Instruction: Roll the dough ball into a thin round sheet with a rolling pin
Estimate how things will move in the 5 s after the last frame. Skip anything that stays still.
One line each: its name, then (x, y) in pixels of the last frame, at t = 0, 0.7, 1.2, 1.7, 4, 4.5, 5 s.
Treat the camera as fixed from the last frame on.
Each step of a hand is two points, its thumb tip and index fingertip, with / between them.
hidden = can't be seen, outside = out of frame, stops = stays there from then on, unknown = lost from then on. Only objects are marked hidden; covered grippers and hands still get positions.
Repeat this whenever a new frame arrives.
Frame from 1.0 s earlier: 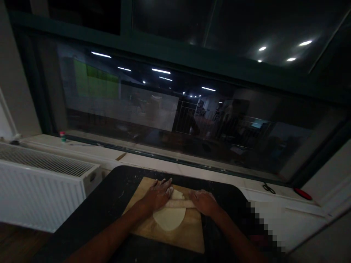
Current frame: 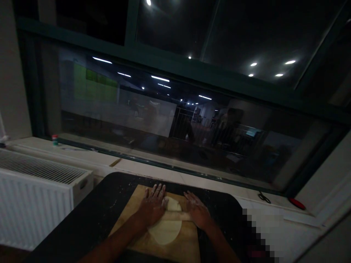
wooden rolling pin: (173, 216) (174, 225) (175, 224) (170, 241) (169, 222) (171, 224) (178, 226)
left hand: (165, 200)/(166, 188) (163, 216)/(169, 202) (163, 213)/(169, 199) (156, 234)/(166, 217) unknown
right hand: (188, 203)/(185, 195) (191, 221)/(186, 211) (194, 218)/(188, 208) (187, 250)/(182, 235) (188, 232)/(191, 224) (189, 233)/(191, 227) (190, 232)/(191, 222)

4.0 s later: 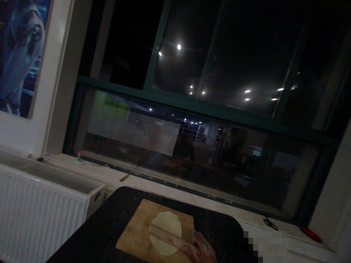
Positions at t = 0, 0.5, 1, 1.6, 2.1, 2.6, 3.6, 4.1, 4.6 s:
wooden rolling pin: (171, 239) (172, 240) (178, 240) (174, 221) (176, 233) (177, 230) (176, 240) (177, 228) (174, 248)
right hand: (188, 250)/(192, 243) (188, 249)/(192, 245) (190, 249)/(191, 241) (188, 210)/(185, 211) (191, 232)/(189, 224) (190, 220)/(187, 214) (193, 243)/(190, 232) (188, 214)/(186, 208) outside/(188, 248)

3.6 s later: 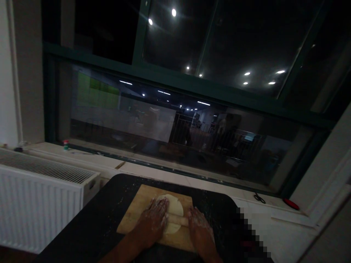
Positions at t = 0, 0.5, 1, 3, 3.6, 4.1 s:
wooden rolling pin: (175, 219) (176, 209) (174, 227) (171, 205) (174, 211) (172, 197)
left hand: (166, 217)/(171, 203) (166, 200)/(168, 189) (162, 228)/(169, 211) (161, 202)/(163, 194) (164, 216)/(169, 202) (162, 192)/(164, 186)
right hand: (192, 221)/(188, 211) (186, 196)/(184, 190) (188, 240)/(187, 225) (184, 193)/(179, 189) (187, 208)/(185, 202) (180, 183)/(178, 185)

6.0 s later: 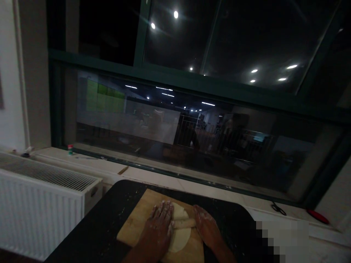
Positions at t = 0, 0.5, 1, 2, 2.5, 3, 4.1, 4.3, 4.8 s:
wooden rolling pin: (182, 224) (181, 223) (182, 218) (181, 220) (179, 232) (179, 221) (178, 222) (177, 234) (177, 226)
left hand: (170, 223)/(175, 207) (170, 219)/(175, 205) (172, 209)/(174, 197) (172, 212)/(175, 198) (169, 234)/(176, 217) (170, 215)/(174, 201) (169, 214)/(174, 202) (167, 225)/(174, 210) (170, 213)/(174, 201)
right hand: (197, 215)/(192, 209) (196, 212)/(191, 206) (196, 215)/(191, 205) (194, 214)/(189, 205) (193, 231)/(190, 219) (193, 216)/(189, 206) (193, 217)/(189, 209) (192, 247)/(188, 231) (193, 219)/(190, 210)

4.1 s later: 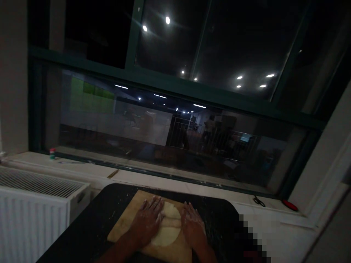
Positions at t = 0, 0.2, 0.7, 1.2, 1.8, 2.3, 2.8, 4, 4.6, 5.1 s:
wooden rolling pin: (169, 222) (168, 233) (169, 225) (171, 220) (166, 232) (168, 209) (168, 217) (170, 209) (170, 213) (162, 239)
left hand: (161, 214)/(166, 202) (158, 225)/(166, 210) (161, 214)/(165, 201) (162, 209)/(166, 196) (155, 236)/(163, 218) (158, 202)/(162, 196) (160, 207)/(162, 196) (161, 198)/(165, 193) (162, 201)/(164, 193) (151, 240)/(158, 219)
right hand: (183, 216)/(180, 208) (183, 244)/(179, 230) (184, 218)/(181, 209) (183, 207)/(180, 201) (180, 238)/(180, 222) (179, 195)/(176, 192) (182, 209)/(181, 203) (182, 189)/(181, 190) (184, 207)/(179, 202) (181, 240)/(177, 230)

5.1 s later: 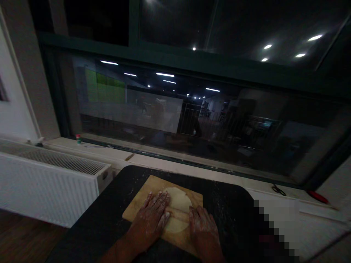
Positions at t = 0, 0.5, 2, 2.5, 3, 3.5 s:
wooden rolling pin: (176, 214) (180, 195) (181, 198) (187, 219) (183, 201) (181, 192)
left hand: (166, 214)/(172, 198) (172, 191)/(173, 182) (170, 198)/(174, 188) (170, 230)/(181, 215) (171, 203)/(179, 195) (170, 185)/(173, 180)
right hand: (194, 217)/(189, 208) (191, 185)/(185, 180) (192, 185)/(187, 183) (202, 227)/(197, 213) unknown

